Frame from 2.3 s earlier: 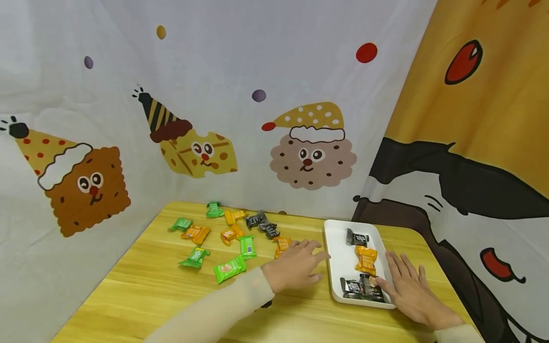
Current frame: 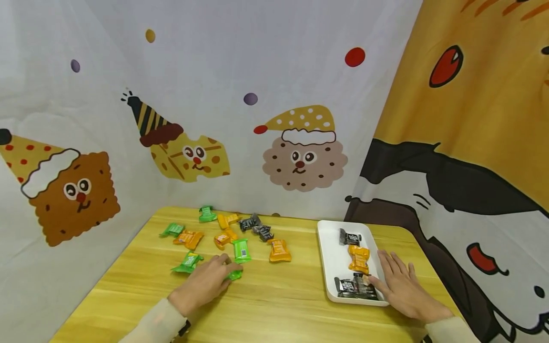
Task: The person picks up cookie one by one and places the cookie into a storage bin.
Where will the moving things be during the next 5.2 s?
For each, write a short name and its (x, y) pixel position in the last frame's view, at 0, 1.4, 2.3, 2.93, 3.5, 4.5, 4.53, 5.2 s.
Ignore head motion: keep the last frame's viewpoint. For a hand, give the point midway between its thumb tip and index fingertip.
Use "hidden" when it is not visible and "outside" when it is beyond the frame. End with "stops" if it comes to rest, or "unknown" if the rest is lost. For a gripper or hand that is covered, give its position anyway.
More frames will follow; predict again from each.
light green cookie packet: (233, 274) (249, 276) (267, 273) (284, 267) (307, 262) (347, 270) (348, 271) (353, 274)
left hand: (237, 278) (253, 278) (271, 274) (288, 270) (309, 264) (350, 273) (350, 274) (358, 277)

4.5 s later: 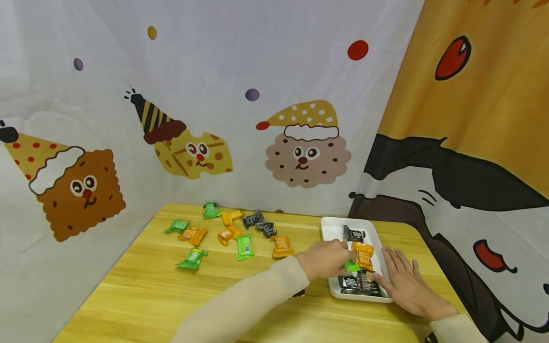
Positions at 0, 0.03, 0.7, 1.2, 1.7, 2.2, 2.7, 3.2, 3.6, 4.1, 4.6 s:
left hand: (353, 270) (354, 271) (361, 274) (354, 267) (336, 258) (312, 253) (296, 252) (290, 252) (290, 253) stops

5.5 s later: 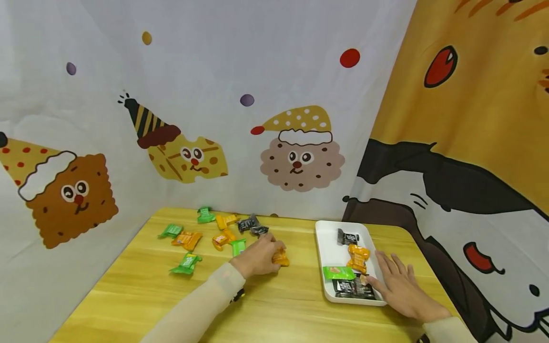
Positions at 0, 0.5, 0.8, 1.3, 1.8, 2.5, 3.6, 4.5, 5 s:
orange cookie packet: (280, 258) (283, 257) (286, 254) (298, 251) (319, 251) (342, 256) (350, 260) (339, 256) (339, 256)
left hand: (284, 259) (287, 256) (290, 254) (302, 252) (322, 252) (346, 259) (356, 263) (325, 257) (289, 252)

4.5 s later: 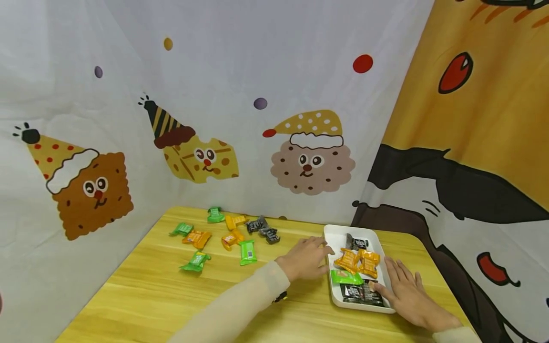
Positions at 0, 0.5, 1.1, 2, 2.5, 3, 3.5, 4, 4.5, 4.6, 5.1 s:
light green cookie packet with barcode: (248, 252) (248, 252) (248, 252) (248, 251) (248, 253) (249, 255) (249, 254) (252, 252) (263, 251) (266, 251) (282, 253)
left hand: (333, 261) (297, 254) (257, 252) (248, 256) (249, 256) (251, 257) (252, 258) (256, 254) (267, 252) (271, 252) (287, 254)

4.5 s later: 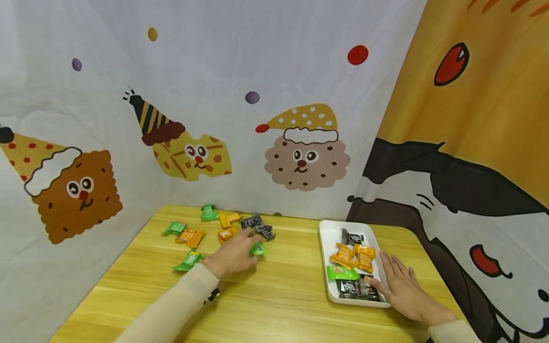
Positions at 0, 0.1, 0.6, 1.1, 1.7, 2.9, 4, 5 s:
light green cookie packet with barcode: (257, 250) (261, 250) (277, 252) (293, 253) (314, 251) (346, 261) (332, 254) (332, 254)
left hand: (262, 250) (266, 250) (283, 252) (299, 254) (319, 253) (350, 261) (301, 249) (215, 254)

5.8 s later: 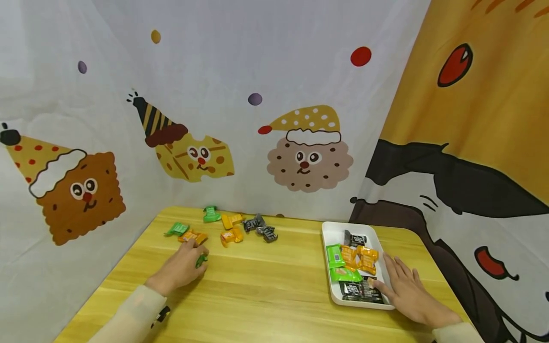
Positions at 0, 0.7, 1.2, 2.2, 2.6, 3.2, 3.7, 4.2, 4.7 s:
darker green cookie packet: (201, 260) (204, 262) (207, 262) (229, 256) (241, 253) (260, 250) (280, 248) (303, 244) (325, 241)
left hand: (208, 262) (208, 263) (211, 265) (232, 256) (245, 254) (265, 251) (284, 249) (308, 245) (328, 243)

